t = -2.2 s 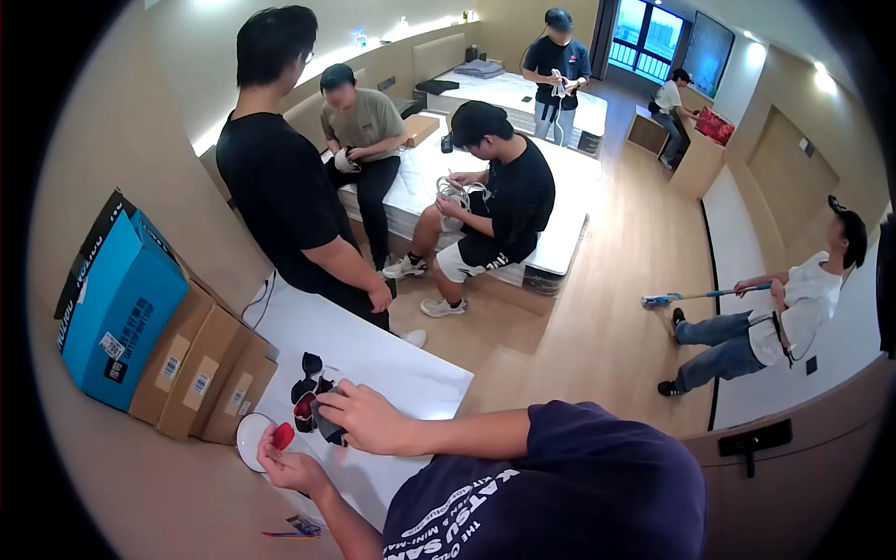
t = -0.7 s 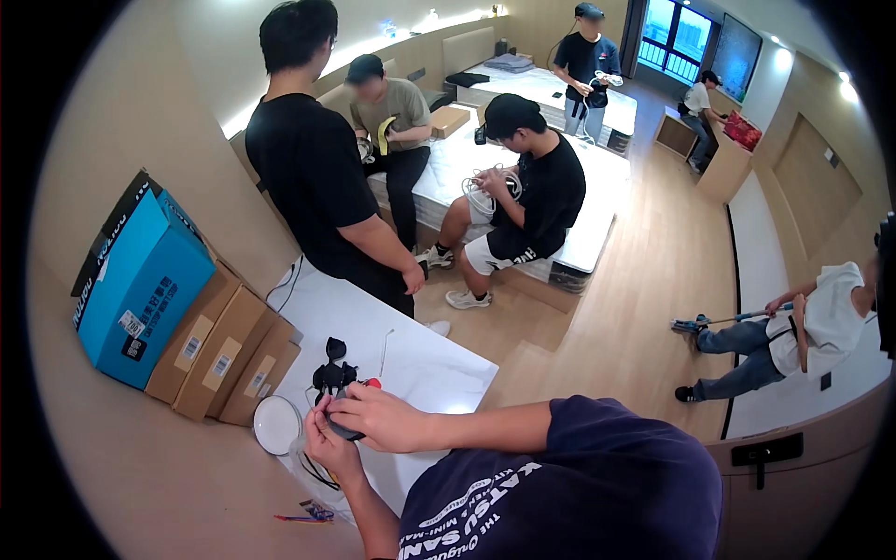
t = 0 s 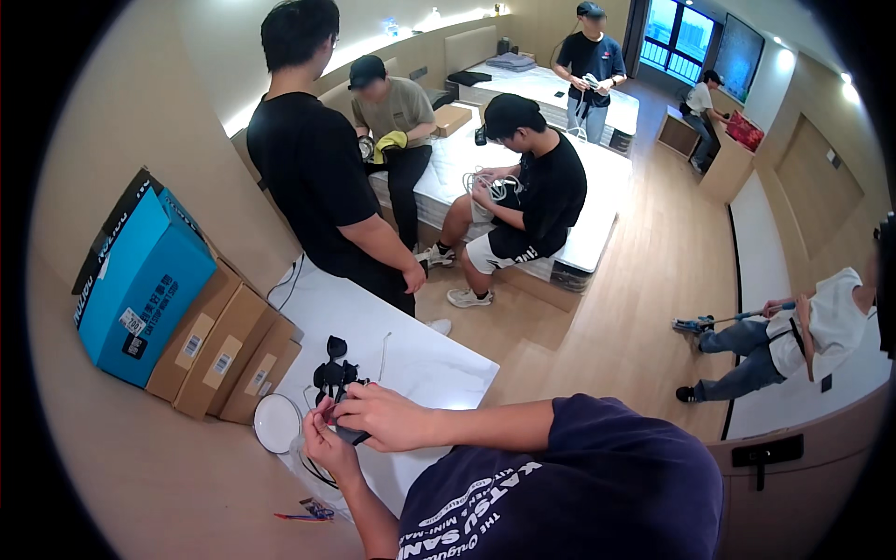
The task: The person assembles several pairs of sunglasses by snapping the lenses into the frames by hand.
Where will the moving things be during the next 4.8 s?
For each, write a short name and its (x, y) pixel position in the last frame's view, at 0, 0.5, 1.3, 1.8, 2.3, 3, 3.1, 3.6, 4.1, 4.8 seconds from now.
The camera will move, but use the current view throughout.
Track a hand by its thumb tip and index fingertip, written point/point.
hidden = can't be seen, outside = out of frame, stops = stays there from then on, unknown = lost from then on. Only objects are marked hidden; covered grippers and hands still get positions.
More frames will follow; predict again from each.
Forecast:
red-lens wire-frame sunglasses: (347, 395) (344, 397) (340, 407) (334, 402) (328, 396) (370, 380) (390, 402) (382, 393) (330, 396) (309, 399)
dark gray cloth pouch: (347, 424) (344, 423) (354, 421) (348, 417) (431, 410) (420, 425) (420, 425) (420, 425) (438, 405) (405, 344)
left hand: (314, 413)/(322, 406) (314, 415)/(320, 406) (318, 417)/(322, 405) (320, 411)/(321, 402) (309, 425)/(318, 417) (350, 418)/(349, 407) (344, 417)/(340, 399) (370, 417)/(381, 410) (330, 427)/(328, 415) (309, 433)/(315, 420)
right hand: (372, 437)/(348, 424) (369, 436)/(344, 420) (371, 429)/(340, 414) (364, 428)/(336, 416) (432, 411)/(418, 395) (386, 383)/(393, 384) (393, 394)/(399, 392) (384, 390)/(380, 386) (446, 421)/(436, 401) (402, 314)/(371, 324)

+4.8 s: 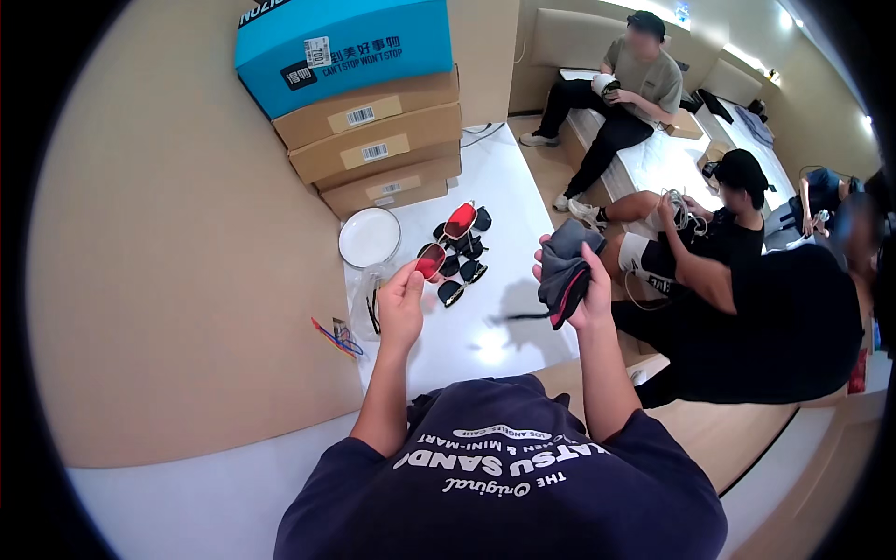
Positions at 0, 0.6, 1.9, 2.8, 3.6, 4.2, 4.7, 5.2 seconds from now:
red-lens wire-frame sunglasses: (445, 241) (440, 254) (453, 261) (496, 274) (483, 274) (497, 277) (508, 271) (512, 272)
dark gray cloth pouch: (566, 269) (546, 266) (522, 313) (517, 265) (507, 251) (519, 257) (546, 267) (546, 268)
left hand: (419, 269)/(431, 262) (415, 283)/(423, 271) (425, 289)/(436, 280) (465, 293)/(471, 289) (455, 287)/(458, 280) (466, 295)/(473, 285) (471, 291)/(476, 281) (475, 291)/(480, 282)
right hand: (593, 245)/(556, 229) (543, 279)/(544, 261) (498, 325)/(508, 308) (514, 289)/(519, 275) (499, 270)/(513, 266) (520, 272)/(527, 264) (551, 255)/(557, 252) (547, 259)/(555, 256)

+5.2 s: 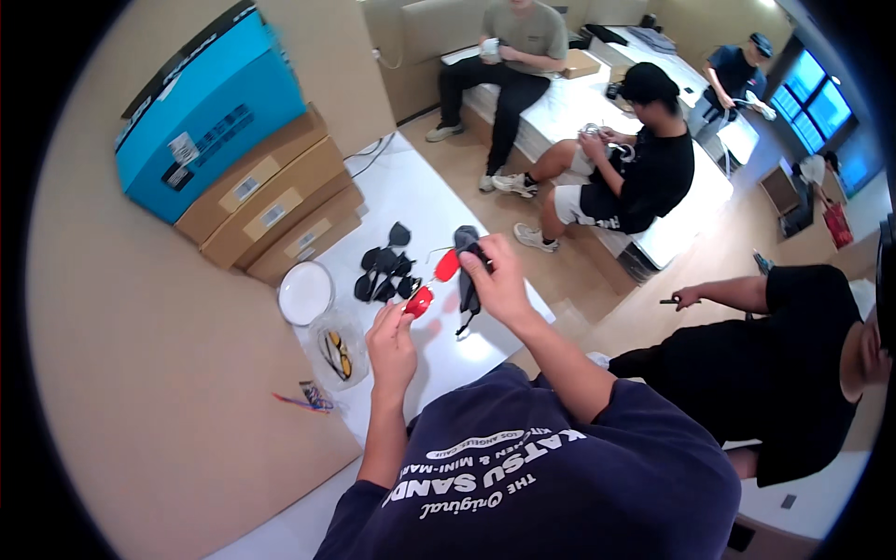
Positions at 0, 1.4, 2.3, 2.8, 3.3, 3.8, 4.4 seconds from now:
red-lens wire-frame sunglasses: (434, 283) (425, 289) (432, 288) (427, 289) (428, 289) (429, 279) (415, 298)
dark gray cloth pouch: (469, 263) (472, 259) (455, 268) (444, 264) (433, 276) (435, 286) (447, 277)
right hand: (463, 257)/(471, 250) (447, 280)/(453, 270) (446, 280)/(453, 270) (436, 286)/(444, 273) (428, 300)/(432, 287) (416, 309)/(420, 299) (419, 295)/(426, 290)

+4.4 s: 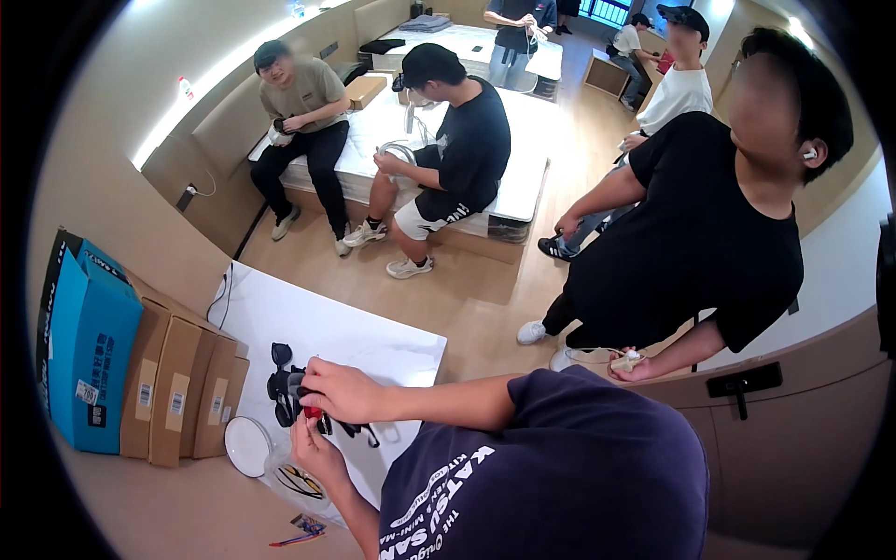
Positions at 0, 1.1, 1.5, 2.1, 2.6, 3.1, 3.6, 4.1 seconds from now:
red-lens wire-frame sunglasses: (314, 405) (322, 389) (318, 407) (316, 406) (314, 398) (309, 397) (294, 393) (320, 400)
dark gray cloth pouch: (302, 388) (301, 405) (303, 395) (299, 404) (324, 369) (384, 389) stops
left hand: (308, 418)/(306, 411) (310, 420)/(310, 415) (311, 422)/(311, 413) (308, 422)/(308, 415) (305, 425)/(305, 417) (299, 427)/(307, 419) (299, 433)/(306, 416) (303, 438)/(309, 406)
right hand: (309, 404)/(313, 396) (312, 414)/(314, 405) (313, 410)/(317, 401) (311, 414)/(315, 408) (330, 385)/(335, 376) (372, 393)/(374, 377) (326, 417)/(335, 429) (332, 387)/(334, 397)

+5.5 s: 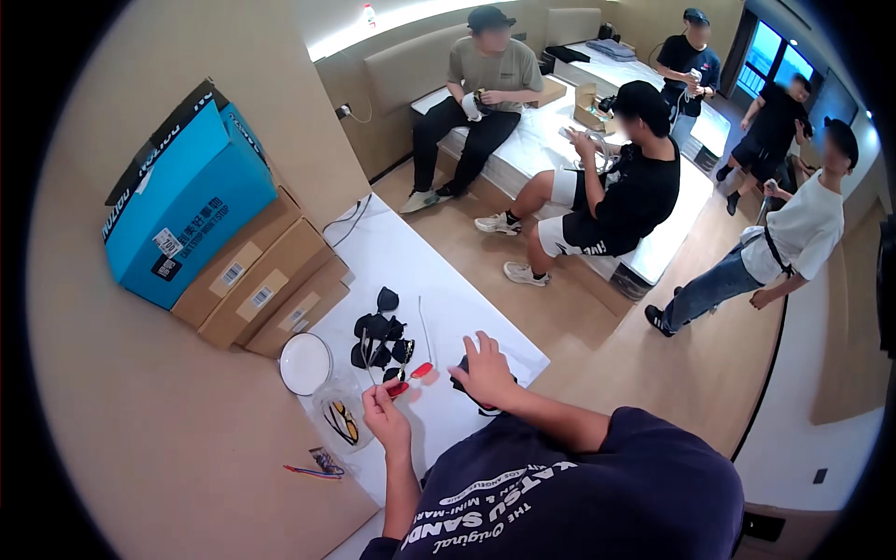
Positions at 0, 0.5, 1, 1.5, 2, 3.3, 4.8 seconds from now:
red-lens wire-frame sunglasses: (410, 379) (394, 370) (374, 388) (402, 436) (426, 480) (424, 440) (443, 381)
dark gray cloth pouch: (480, 381) (471, 374) (414, 397) (442, 395) hidden (454, 408) (478, 391)
left hand: (379, 389)/(387, 389) (373, 389)/(374, 378) (361, 406)/(360, 396) (396, 438)/(389, 436) (410, 486)/(412, 484) (416, 453)/(406, 442) (397, 378)/(411, 378)
right hand: (455, 368)/(466, 343) (469, 389)/(469, 352) (427, 385)/(423, 360) (411, 372)/(405, 356) (423, 368)/(424, 349) (452, 386)/(454, 379) (472, 391)/(484, 370)

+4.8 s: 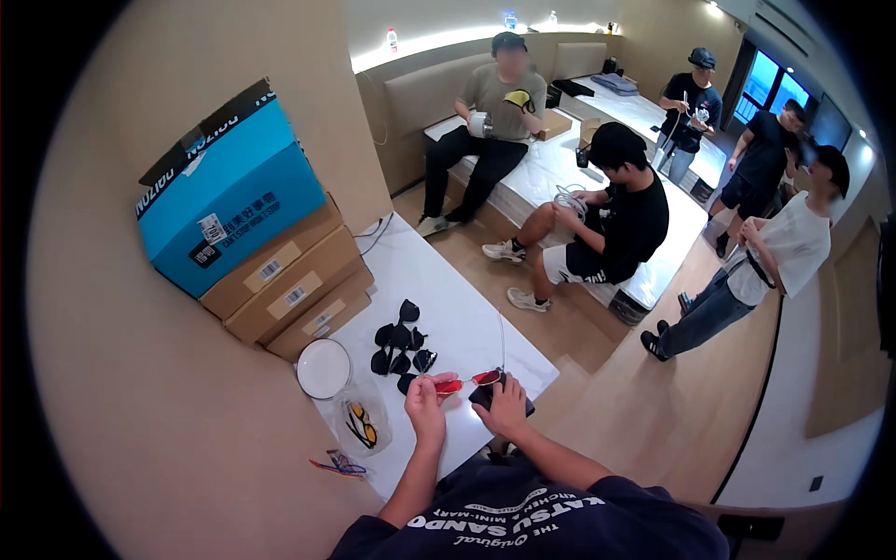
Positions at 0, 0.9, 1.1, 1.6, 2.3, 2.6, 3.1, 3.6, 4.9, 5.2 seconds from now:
red-lens wire-frame sunglasses: (468, 382) (468, 373) (472, 373) (495, 388) (489, 387) (487, 387) (486, 386) (491, 386) (497, 386) (500, 388)
dark gray cloth pouch: (494, 398) (494, 396) (519, 399) (524, 385) (516, 393) (515, 397) (506, 399) (517, 395) (526, 394) (519, 400)
left hand: (425, 378)/(437, 379) (428, 371)/(439, 370) (429, 372)/(440, 369) (464, 387)/(473, 379) (455, 388)/(465, 383) (455, 387)/(463, 384) (454, 383)/(462, 381) (458, 385)/(466, 383) (466, 387)/(474, 387) (472, 388)/(479, 388)
right hand: (486, 399)/(498, 380) (493, 378)/(488, 378) (518, 372)/(507, 381) (519, 403)/(521, 382) (512, 405)/(512, 384) (510, 407)/(511, 386) (504, 412)/(505, 388) (511, 408)/(513, 386) (524, 405)/(525, 384) (520, 408)/(520, 388)

